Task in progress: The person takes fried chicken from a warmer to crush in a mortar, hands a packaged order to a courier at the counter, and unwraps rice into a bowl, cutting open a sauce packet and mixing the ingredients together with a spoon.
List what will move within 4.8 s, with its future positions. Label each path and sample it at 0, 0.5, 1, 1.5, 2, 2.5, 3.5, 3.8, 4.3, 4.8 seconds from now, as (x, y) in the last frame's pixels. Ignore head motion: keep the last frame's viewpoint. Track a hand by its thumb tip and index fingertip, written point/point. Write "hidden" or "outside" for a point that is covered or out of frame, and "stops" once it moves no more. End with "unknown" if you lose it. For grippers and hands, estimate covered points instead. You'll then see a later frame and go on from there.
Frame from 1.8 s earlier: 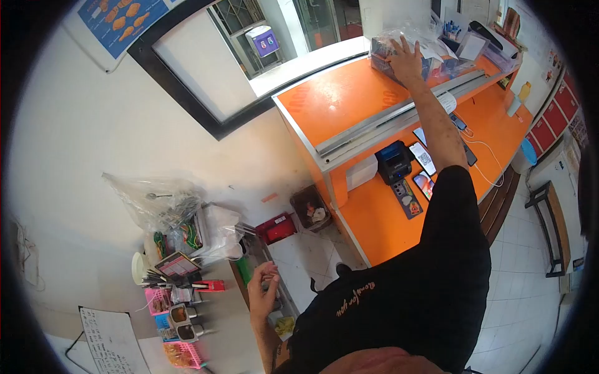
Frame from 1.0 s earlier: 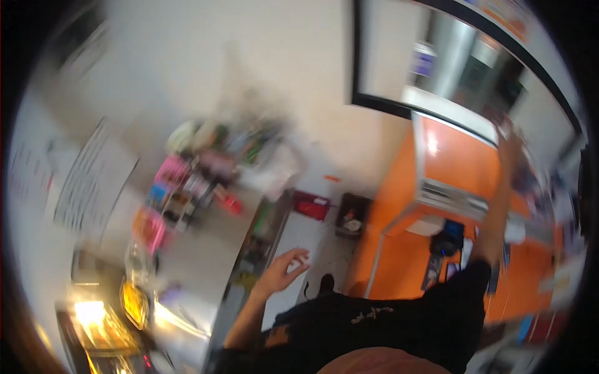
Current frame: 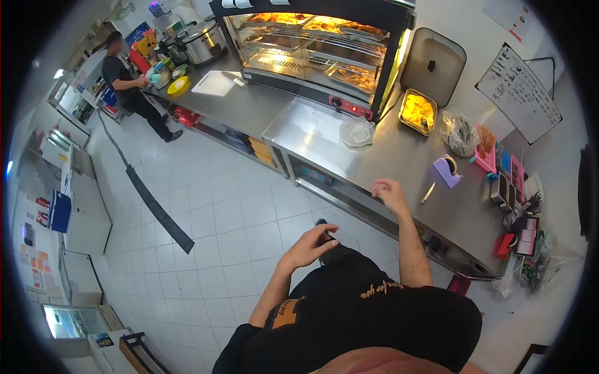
sliding glass warmer door: (271, 49) (271, 49) (271, 49) (271, 49) (271, 49) (271, 49) (271, 49) (261, 45) (292, 46) (305, 40)
left hand: (336, 244)/(336, 229) (235, 157)/(235, 150) (214, 80)/(218, 78) (220, 87)/(219, 81) (211, 82)/(206, 74) (226, 80)/(225, 73) (245, 72)/(246, 65) (243, 47)/(236, 45) (260, 55)/(260, 44) (241, 49)/(242, 44)
right hand: (376, 188)/(376, 182) (368, 126)/(368, 130) (230, 85)/(226, 87) (222, 86)/(220, 87) (220, 77)/(220, 75) (240, 72)/(244, 70) (271, 61)/(267, 66) (270, 77)/(270, 83) (253, 82)/(255, 87) (274, 43)/(273, 49)

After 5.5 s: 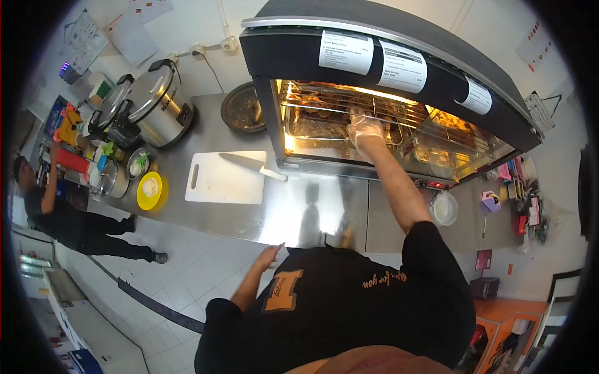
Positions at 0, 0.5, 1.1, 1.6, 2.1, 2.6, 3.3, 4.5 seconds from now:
fried chicken pieces: hidden (336, 110) (318, 118) (315, 126) (320, 152) (235, 94) (240, 103) (239, 96)
metal chicken tray: (339, 129) (314, 139) stops
left hand: (281, 245)/(280, 244) (246, 227)/(226, 211) (229, 212)/(218, 191) (250, 214)/(251, 191) (222, 217)/(214, 201) (181, 192)/(179, 182) (168, 180)/(168, 174) (173, 185)/(172, 180)
right hand: (354, 120)/(355, 108) (328, 115)/(330, 107) (310, 123)/(318, 109) (314, 133)/(321, 119) (312, 149)/(317, 134) (229, 100)/(234, 93) (247, 110)/(261, 103) (242, 94)/(247, 93)

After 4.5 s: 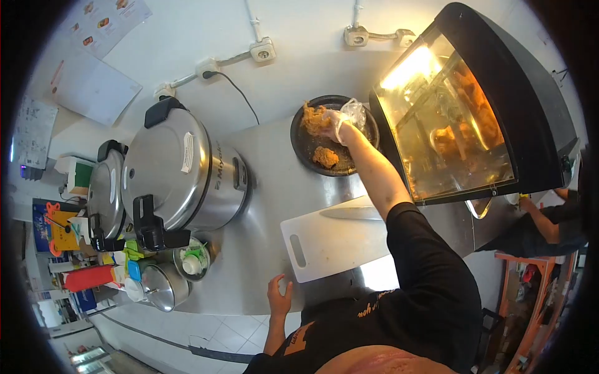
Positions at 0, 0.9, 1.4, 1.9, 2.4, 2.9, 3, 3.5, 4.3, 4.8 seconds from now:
fried chicken pieces: (317, 126) (319, 140) stops
dark stone pestle: hidden (348, 140) (315, 127) (326, 118) (332, 135) (314, 124) (314, 117) (326, 155) (337, 155) (364, 155)
left hand: (291, 283)/(283, 276) (284, 275)/(279, 268) (281, 277)/(275, 271) (278, 292)/(273, 288) (280, 284)/(275, 279) (283, 285)/(278, 279) (284, 292)/(279, 287) (285, 295)/(281, 291) (285, 310)/(281, 307) (268, 304)/(263, 298)
right hand: (322, 124)/(323, 119) (335, 132)/(340, 131) (312, 130)/(321, 123) (320, 119)/(327, 119) (332, 133)/(337, 118) (306, 128)/(312, 124) (309, 126)/(314, 120) (327, 157)/(331, 150) (341, 159)/(337, 152) (367, 173)/(371, 161)

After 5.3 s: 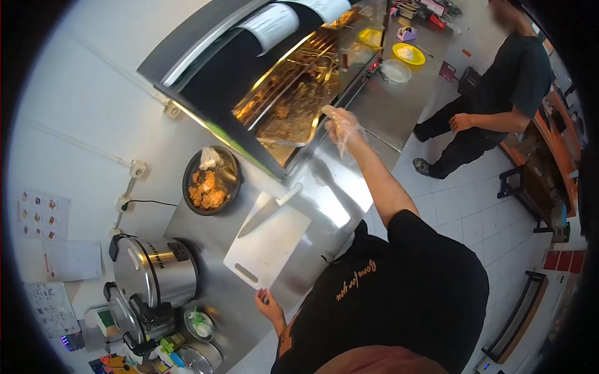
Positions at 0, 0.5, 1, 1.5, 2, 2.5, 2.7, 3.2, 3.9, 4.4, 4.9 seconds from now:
sliding glass warmer door: (356, 47) (356, 47) (356, 40) (278, 107) stops
sliding glass warmer door: (361, 39) (361, 39) (361, 39) (361, 39) (344, 39) (331, 53) (323, 63) (306, 85) (278, 113) stops
metal chicken tray: (298, 108) (267, 105) (268, 100) stops
metal tray full of fried chicken: hidden hidden hidden (349, 28) (349, 28) (349, 28) (349, 28) (349, 28) (344, 38) (360, 37) (361, 32)
left hand: (269, 291)/(263, 289) (316, 272)/(307, 269) (298, 275)/(289, 272) (317, 200)/(306, 196) (292, 126)/(265, 141) (302, 117)/(282, 127) (309, 143)/(293, 158) (328, 186)/(315, 202) (330, 179)/(314, 190) (333, 173)/(316, 181) (334, 169)/(316, 178)
right hand: (327, 110)/(323, 118) (279, 110)/(281, 113) (339, 66)/(346, 58) (353, 92)/(337, 88) (374, 24)/(374, 21) (377, 31)/(373, 29) (372, 35)/(368, 34) (363, 43)/(358, 41) (362, 24)/(360, 24) (376, 38)/(380, 44) (375, 31)/(378, 21)

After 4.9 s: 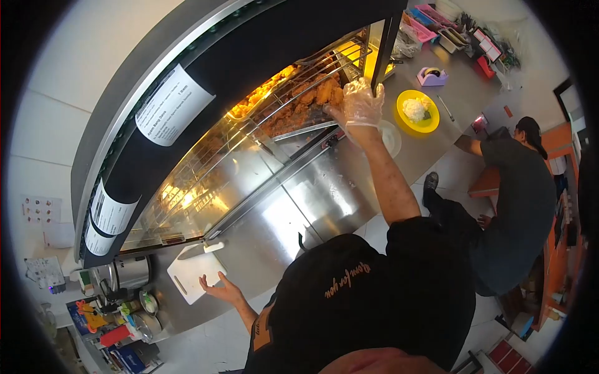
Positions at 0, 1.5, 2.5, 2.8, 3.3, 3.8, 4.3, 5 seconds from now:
sliding glass warmer door: (206, 182) (206, 182) (291, 103) (308, 91) (306, 85) (306, 85) (306, 85) hidden
metal tray full of fried chicken: (304, 108) (300, 111) (283, 103) (283, 103) (283, 103) (283, 103) hidden hidden
left hand: (219, 273)/(200, 277) (239, 256)/(225, 248) (365, 114)/(333, 95) (393, 110)/(371, 75) (253, 161)/(232, 146) (241, 280)/(231, 275) (265, 356)/(271, 357) (161, 362)/(159, 360)
right hand: (332, 106)/(348, 85) (324, 126)/(325, 107) (351, 190)/(360, 178) (373, 200)/(380, 189) (371, 207)/(374, 197) (322, 238)/(323, 232) (229, 313)/(228, 309) (160, 336)/(158, 334)

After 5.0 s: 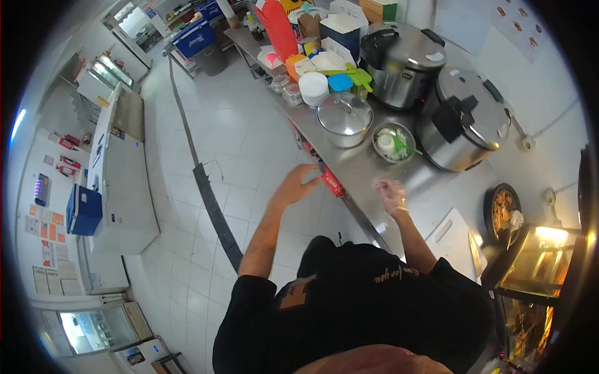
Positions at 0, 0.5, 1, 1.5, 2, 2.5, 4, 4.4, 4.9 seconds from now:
white paper takeaway box: hidden hidden hidden hidden hidden outside (426, 253) (427, 251) (414, 221)
left hand: (321, 180)/(317, 167) (328, 55)/(327, 51) (342, 60)/(339, 58) (373, 14)/(374, 13) (369, 25)/(368, 23) outside (434, 94)/(439, 82) (390, 60)/(384, 44) (376, 34)/(382, 28)
right hand: (381, 189)/(381, 183) (386, 127)/(387, 128) (379, 151)/(379, 156) (392, 144)/(391, 147) (405, 147)/(403, 148) (403, 144)/(403, 146) (420, 279)/(421, 279) (423, 268)/(422, 275) (411, 240)/(420, 247)

